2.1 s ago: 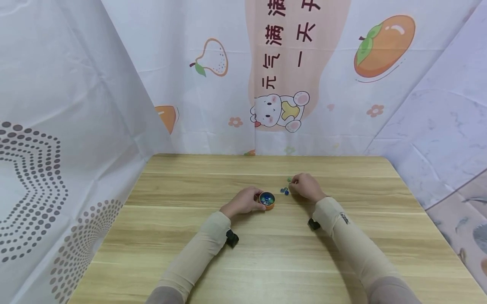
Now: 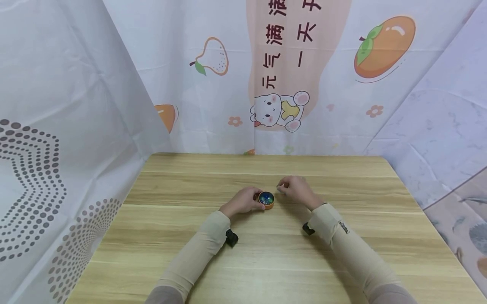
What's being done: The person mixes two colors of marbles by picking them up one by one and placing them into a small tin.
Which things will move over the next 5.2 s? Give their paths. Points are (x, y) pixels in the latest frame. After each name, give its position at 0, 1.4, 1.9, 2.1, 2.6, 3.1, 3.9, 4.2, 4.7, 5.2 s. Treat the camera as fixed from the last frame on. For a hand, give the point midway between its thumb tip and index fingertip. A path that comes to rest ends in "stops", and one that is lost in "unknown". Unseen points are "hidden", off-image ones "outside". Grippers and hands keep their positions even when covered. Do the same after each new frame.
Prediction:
green glass marble: (278, 187) (274, 194) (274, 195) (273, 195) (272, 196) hidden hidden hidden hidden hidden
right hand: (276, 189) (272, 197) (272, 197) (271, 198) (272, 198) (277, 192) (290, 181) (294, 182) (297, 182) (302, 179)

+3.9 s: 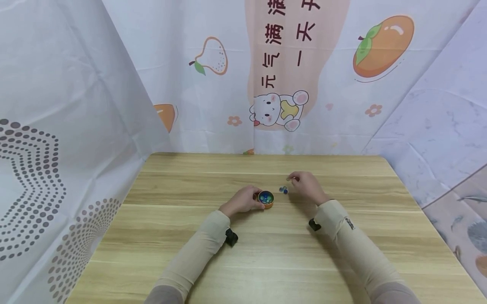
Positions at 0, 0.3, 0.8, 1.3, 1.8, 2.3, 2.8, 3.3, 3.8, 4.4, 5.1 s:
green glass marble: (303, 178) (303, 178) (303, 178) (303, 178) (303, 178) (303, 178) (302, 179) (299, 177) (294, 178) (289, 177) (283, 178)
right hand: (289, 180) (293, 181) (296, 181) (301, 179) (304, 179) (303, 179) (302, 181) (299, 181) (295, 179) (288, 180) (281, 181)

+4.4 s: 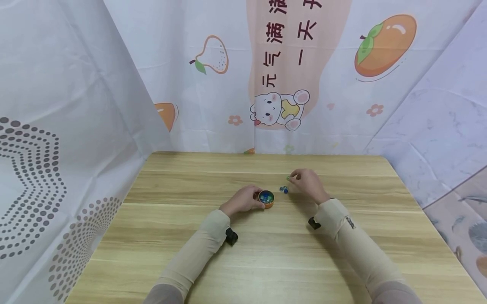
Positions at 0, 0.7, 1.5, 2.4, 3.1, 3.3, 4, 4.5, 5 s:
green glass marble: (289, 177) (284, 178) (274, 189) (273, 193) hidden hidden hidden hidden hidden
right hand: (289, 179) (282, 181) (273, 191) (272, 195) (284, 182) (285, 182) (289, 182) stops

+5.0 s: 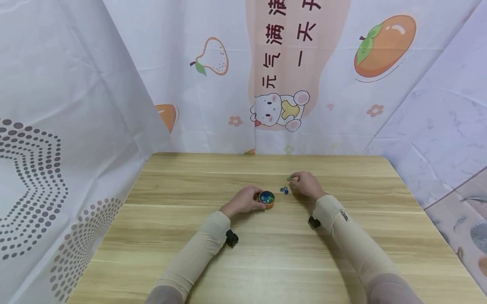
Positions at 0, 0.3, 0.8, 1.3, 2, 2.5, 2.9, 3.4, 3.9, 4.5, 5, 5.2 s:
light green glass marble: (289, 179) (289, 179) (289, 179) (289, 179) (287, 182) (283, 183) (279, 185) (276, 188) (272, 192) hidden hidden hidden
right hand: (290, 181) (289, 180) (288, 181) (288, 183) (286, 184) (282, 185) (279, 187) (275, 190) (271, 195) (274, 188) (280, 183) (281, 183)

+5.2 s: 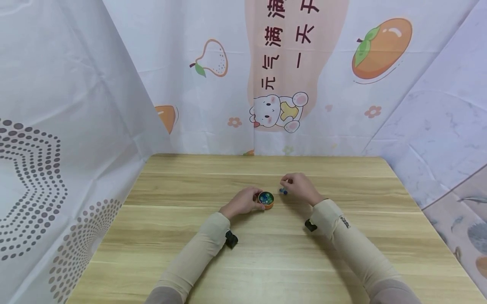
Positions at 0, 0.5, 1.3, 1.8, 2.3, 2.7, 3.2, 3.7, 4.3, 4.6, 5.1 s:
dark blue glass marble: (285, 193) (285, 193) (285, 193) (285, 193) (285, 193) (282, 190) (279, 189) (272, 192) hidden hidden hidden
right hand: (280, 184) (284, 188) (286, 196) (285, 197) (285, 197) (283, 193) (277, 192) (271, 194) (269, 195) (274, 189) (280, 185)

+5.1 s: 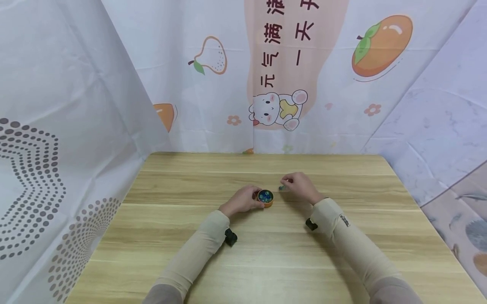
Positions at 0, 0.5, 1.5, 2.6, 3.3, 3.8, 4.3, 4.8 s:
teal glass marble: (284, 187) (284, 187) (284, 187) (281, 186) (274, 188) (268, 192) (267, 192) hidden
right hand: (280, 183) (283, 186) (283, 190) (280, 188) (273, 190) (268, 193) (266, 193) (272, 187)

